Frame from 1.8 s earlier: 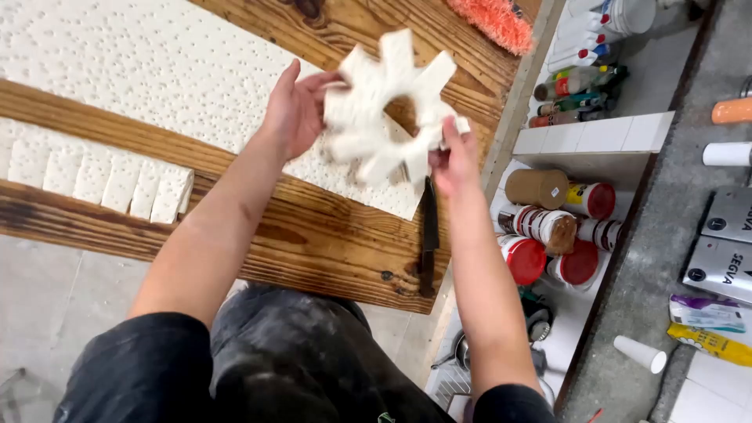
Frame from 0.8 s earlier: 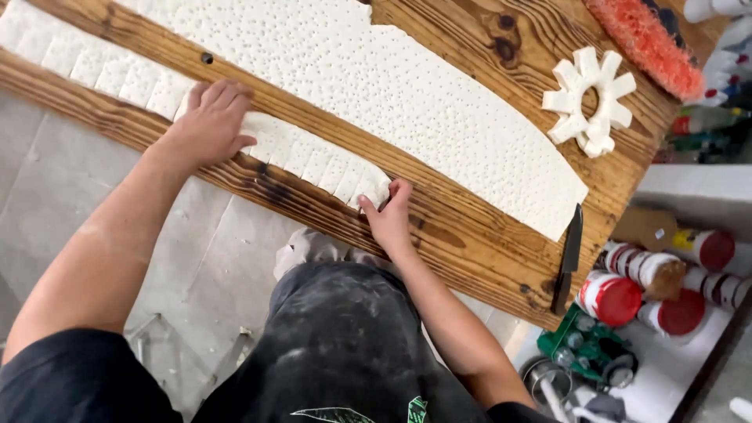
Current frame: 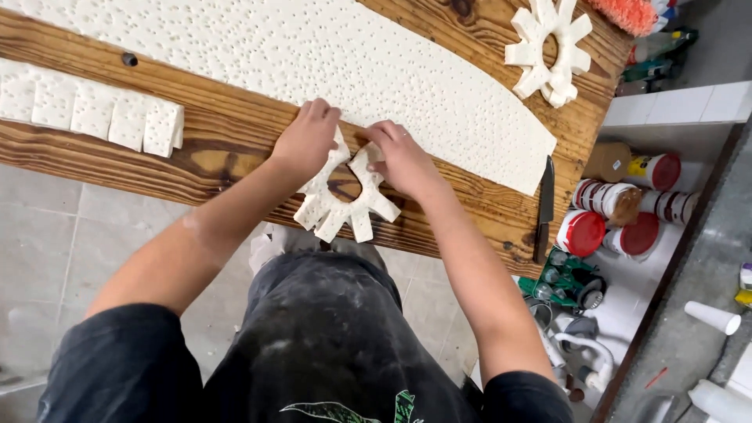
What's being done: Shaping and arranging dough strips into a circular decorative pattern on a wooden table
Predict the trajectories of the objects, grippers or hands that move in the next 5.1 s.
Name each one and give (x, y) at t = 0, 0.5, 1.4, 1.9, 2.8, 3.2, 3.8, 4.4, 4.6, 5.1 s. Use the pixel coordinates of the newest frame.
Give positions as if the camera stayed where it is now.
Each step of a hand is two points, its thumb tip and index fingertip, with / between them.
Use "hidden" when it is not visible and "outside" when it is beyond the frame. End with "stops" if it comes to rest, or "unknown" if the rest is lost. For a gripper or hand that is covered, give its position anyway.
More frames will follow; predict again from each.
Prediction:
left hand: (335, 148)/(335, 121) (343, 158)/(355, 149) (382, 163)/(388, 144) (368, 199)/(372, 187) (331, 149)/(323, 143) (342, 162)/(342, 124) (336, 147)/(351, 130) (329, 161)/(334, 146) (339, 187)/(343, 155) (363, 156)/(353, 145)
right hand: (369, 167)/(361, 136) (342, 128)/(329, 119) (409, 153)/(402, 131) (383, 158)/(390, 151) (355, 159)/(356, 135) (366, 160)/(366, 140) (348, 151)/(351, 138) (347, 193)/(357, 166) (347, 206)/(364, 156) (382, 185)/(371, 184)

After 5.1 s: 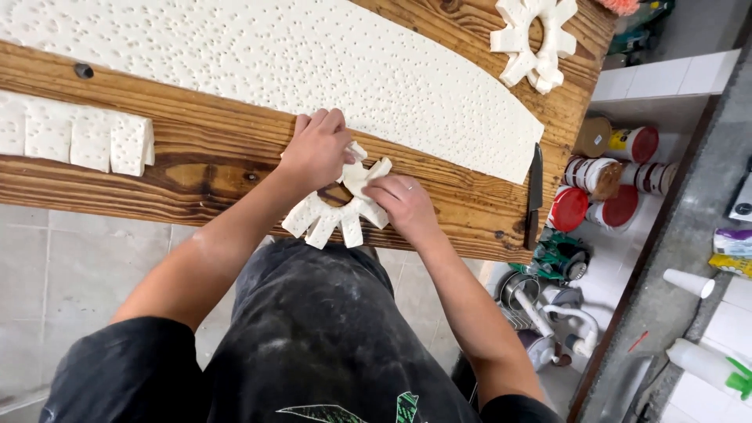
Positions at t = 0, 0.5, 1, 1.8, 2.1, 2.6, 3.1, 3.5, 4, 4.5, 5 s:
notched dough strip: (336, 209) (334, 207) (334, 205) (355, 187) (398, 155) (542, 32) stops
notched dough strip: (71, 133) (71, 133) (71, 133) (71, 133) (71, 133) (71, 133) (71, 133) (71, 133) outside outside outside
left hand: (352, 159)/(341, 148) (307, 168)/(298, 144) (312, 181)/(289, 149) (315, 117)/(353, 135) (359, 98)/(386, 127) (521, 5)/outside (347, 211)/(350, 200) (148, 235)/(163, 223) outside outside outside
right hand: (375, 192)/(364, 191) (341, 155)/(340, 143) (338, 165)/(341, 139) (408, 162)/(398, 153) (442, 157)/(445, 145) (576, 42)/(571, 49) (573, 42)/(593, 36) (491, 102)/(508, 93) (132, 152)/(154, 135) (282, 86)/(224, 98) (270, 96)/(231, 40)

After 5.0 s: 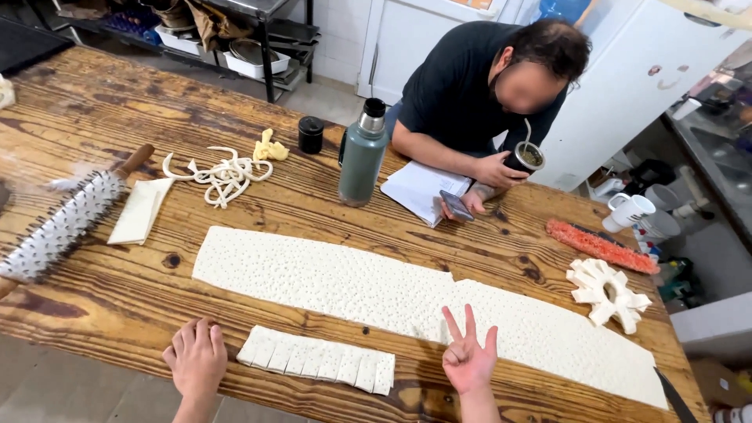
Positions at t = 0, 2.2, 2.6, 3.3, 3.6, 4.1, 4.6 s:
notched dough strip: (317, 360) (317, 360) (306, 352) (319, 390) (328, 387) (332, 381) (329, 376)
left hand: (214, 328)/(210, 321) (203, 336)/(199, 336) (258, 347)/(227, 327) (252, 382)/(255, 375) (305, 333)/(310, 338) (324, 337)/(321, 320) (380, 347)/(370, 344)
right hand: (496, 325)/(466, 304) (359, 324)/(371, 297) (357, 376)/(381, 358) (394, 387)/(391, 369) (379, 343)/(364, 339) (389, 348)/(386, 329) (390, 341)/(392, 337)

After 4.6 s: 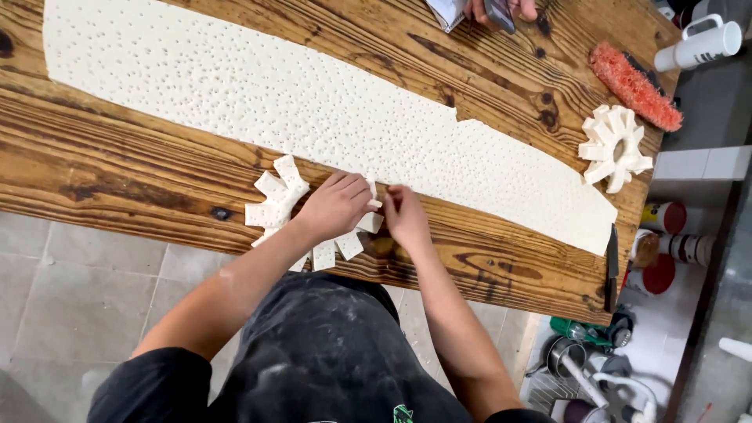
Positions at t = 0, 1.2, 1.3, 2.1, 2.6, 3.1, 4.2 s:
notched dough strip: (315, 241) (312, 234) (313, 236) (314, 237) (307, 235) (310, 235) (394, 253)
left hand: (376, 209)/(363, 202) (296, 179)/(285, 155) (304, 186)/(298, 159) (301, 212)/(311, 207) (325, 186)/(323, 155) (282, 193)/(256, 168) (327, 180)/(375, 203)
right hand: (386, 198)/(388, 191) (332, 190)/(323, 178) (329, 186)/(326, 173) (306, 181)/(308, 171) (329, 245)/(332, 195) (300, 184)/(300, 151) (433, 220)/(429, 209)

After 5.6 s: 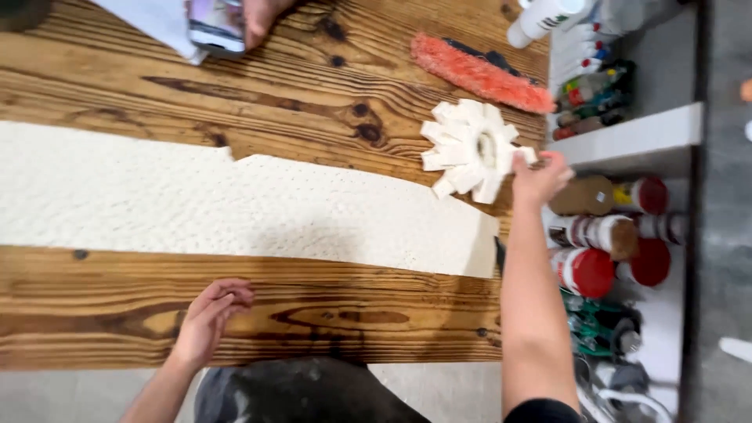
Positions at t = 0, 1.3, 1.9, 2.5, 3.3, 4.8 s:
long perforated dough sheet: (188, 200) (207, 186) (208, 200) (193, 195) (181, 174) (208, 183)
left hand: (232, 298)/(245, 285) outside outside outside (63, 227)/(50, 174) (269, 229)/(274, 189)
right hand: (516, 152)/(533, 155) outside outside outside/(25, 165) (100, 181)/(121, 156) (317, 182)/(328, 171)

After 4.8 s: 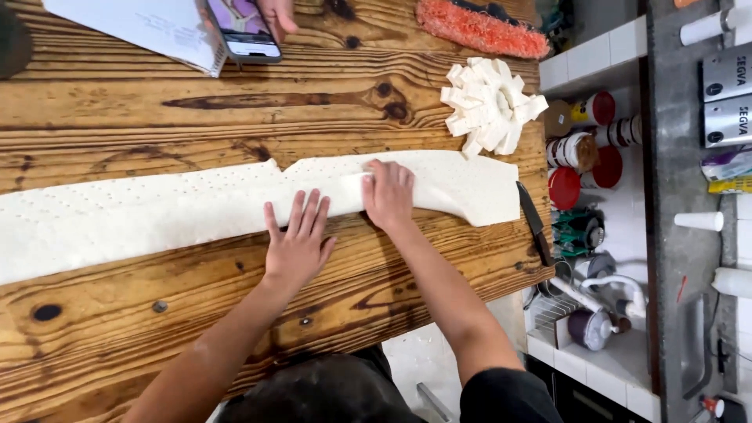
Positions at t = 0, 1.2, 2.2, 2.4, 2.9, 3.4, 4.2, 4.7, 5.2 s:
long perforated dough sheet: (223, 202) (274, 191) (271, 193) (224, 186) stops
black kitchen knife: (535, 223) (535, 223) (535, 223) (535, 223) (540, 220) (484, 195) outside outside outside
left hand: (336, 239)/(332, 200) (451, 208)/(442, 175) (485, 219)/(474, 186) (450, 219)/(443, 183) (413, 233)/(398, 199) (158, 273)/(114, 243) outside outside outside
right hand: (365, 182)/(369, 167) (500, 186)/(507, 167) (486, 208)/(482, 182) (473, 216)/(474, 188) (540, 244)/(558, 231) (459, 224)/(460, 217) outside outside outside

